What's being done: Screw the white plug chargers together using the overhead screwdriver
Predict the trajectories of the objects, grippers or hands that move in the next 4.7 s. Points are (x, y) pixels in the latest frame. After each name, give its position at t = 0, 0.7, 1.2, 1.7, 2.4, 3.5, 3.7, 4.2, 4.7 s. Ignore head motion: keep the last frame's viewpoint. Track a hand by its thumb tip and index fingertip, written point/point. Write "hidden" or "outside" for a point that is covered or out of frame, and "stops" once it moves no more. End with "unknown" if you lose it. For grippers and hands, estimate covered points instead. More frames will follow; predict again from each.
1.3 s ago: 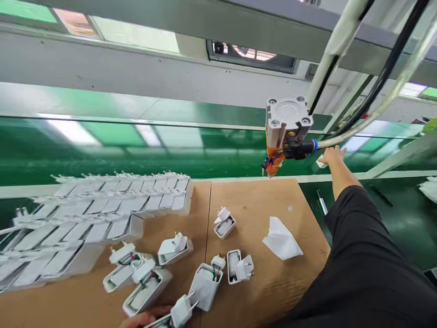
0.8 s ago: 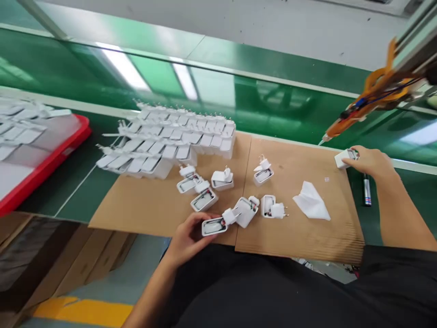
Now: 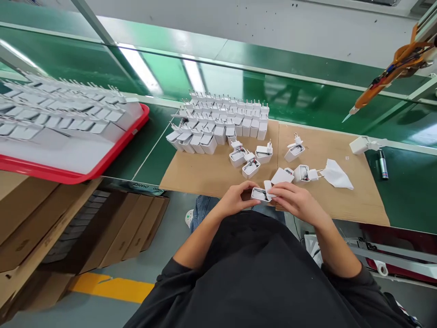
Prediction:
left hand: (262, 204)/(260, 191) (262, 201)/(262, 191) (259, 201)/(262, 189) (251, 176)/(244, 169) (251, 177)/(248, 166) (240, 163)/(229, 155) (240, 160)/(231, 150) (239, 162)/(235, 151) (237, 163)/(235, 154)
right hand: (276, 198)/(268, 193) (272, 198)/(264, 203) (274, 195)/(259, 201) (244, 155)/(246, 149) (257, 170)/(255, 171) (230, 144)/(232, 136) (238, 148)/(236, 146) (243, 155)/(238, 158) (264, 142)/(262, 138)

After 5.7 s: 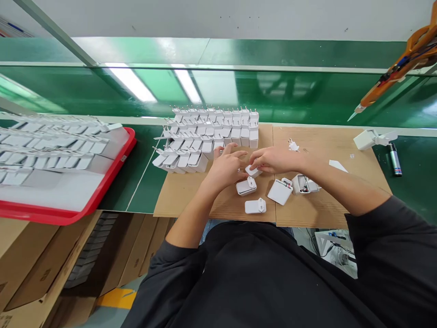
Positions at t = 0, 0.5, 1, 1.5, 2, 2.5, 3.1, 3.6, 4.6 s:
white plug charger: (253, 169) (263, 170) (275, 172) (290, 173) stops
white plug charger: (293, 148) (292, 160) (292, 160) (291, 161) (295, 160) stops
white plug charger: (280, 191) (280, 191) (280, 191) (280, 191) (280, 192) (287, 182) (290, 186) (285, 190) (289, 193)
left hand: (246, 174)/(248, 171) (280, 168)/(268, 160) (288, 166)/(281, 161) (286, 165)/(282, 161) (283, 188)/(275, 179) (280, 186)/(280, 178) (292, 192)/(281, 185) (289, 193)/(278, 188) (288, 197)/(280, 188)
right hand: (260, 168)/(250, 174) (288, 150)/(287, 143) (299, 161)/(291, 162) (297, 160)/(289, 164) (309, 158)/(298, 147) (303, 171)/(294, 160) (299, 193)/(289, 186) (293, 194)/(285, 181) (292, 173)/(286, 159)

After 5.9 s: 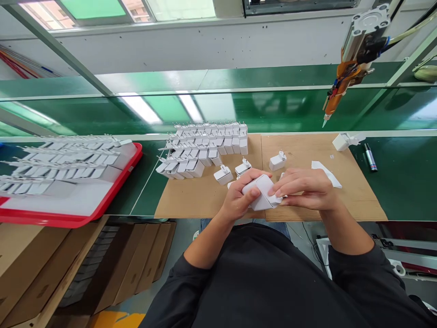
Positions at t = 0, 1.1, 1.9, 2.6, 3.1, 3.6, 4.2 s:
white plug charger: (262, 192) (282, 202) (279, 195) (279, 195) (279, 195) (277, 194) (286, 179)
white plug charger: hidden (286, 182) (288, 182) (291, 183) (291, 182) (285, 177) (285, 170)
left hand: (254, 189)/(269, 177) (283, 202)/(282, 195) (278, 181)/(279, 174) (279, 178)/(285, 174) (281, 180)/(286, 174) (273, 202)/(271, 183) (282, 189)/(277, 169)
right hand: (279, 204)/(275, 199) (289, 181)/(285, 176) (300, 180)/(290, 183) (299, 182)/(292, 182) (298, 182)/(292, 183) (290, 181)/(287, 176) (294, 175)/(288, 159)

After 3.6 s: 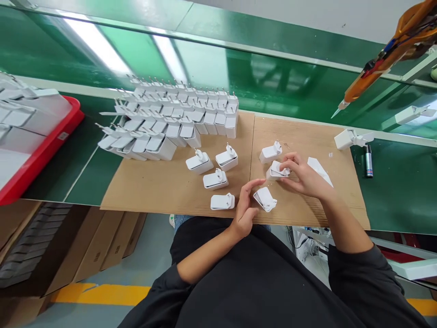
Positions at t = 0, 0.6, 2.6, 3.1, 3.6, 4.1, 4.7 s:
white plug charger: (222, 202) (222, 202) (222, 202) (223, 199) (217, 189) (202, 185) outside
white plug charger: (215, 180) (215, 180) (215, 180) (215, 180) (214, 177) (202, 170) outside
white plug charger: (199, 163) (199, 163) (199, 163) (199, 163) (199, 161) (198, 161) outside
white plug charger: (265, 199) (278, 179) hidden hidden hidden hidden hidden
left hand: (259, 204)/(260, 182) (272, 187)/(270, 165) outside outside (203, 177)/(197, 147) (214, 199)/(192, 147) (3, 150)/outside
right hand: (282, 180)/(280, 174) (289, 174)/(285, 154) unknown

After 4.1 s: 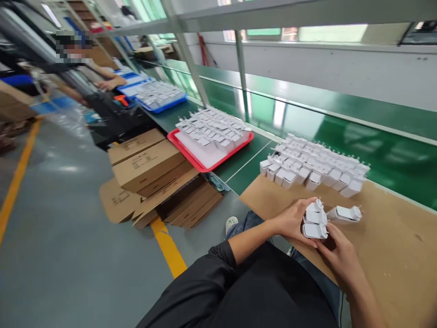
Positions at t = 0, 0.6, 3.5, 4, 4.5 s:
white plug charger: (315, 231) (216, 150) hidden hidden hidden
white plug charger: (315, 218) (210, 144) hidden hidden hidden
white plug charger: (315, 209) (206, 140) hidden hidden hidden
left hand: (315, 249)/(317, 196) (223, 155)/(205, 136) (176, 133)/(170, 127) unknown
right hand: (314, 236)/(317, 224) (291, 220)/(291, 203) unknown

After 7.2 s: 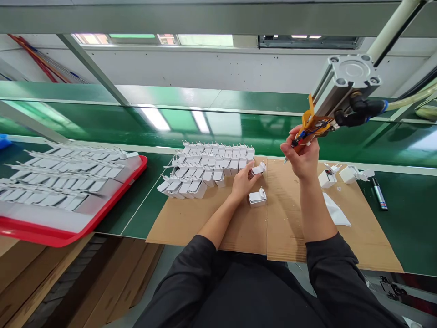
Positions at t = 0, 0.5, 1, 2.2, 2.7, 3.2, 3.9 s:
white plug charger: (258, 170) (260, 172) (264, 168) (267, 167) (259, 171) (263, 175) (263, 175)
white plug charger: (242, 164) (242, 164) (242, 164) (242, 164) (242, 164) (245, 163) (251, 180)
orange and silver overhead screwdriver: (318, 121) (309, 118) (312, 120) (312, 120) (310, 120) (318, 123) (318, 125)
left hand: (258, 175)/(255, 164) (260, 177)/(259, 167) (264, 178)/(265, 166) (265, 178)/(267, 165) (263, 182)/(260, 169) (247, 170)/(248, 162) (251, 183)/(251, 177)
right hand: (279, 143)/(288, 133) (267, 145)/(279, 132) (273, 153)/(283, 136) (270, 154)/(281, 139) (273, 156)/(284, 138) (277, 156)/(288, 139) (279, 154)/(290, 139)

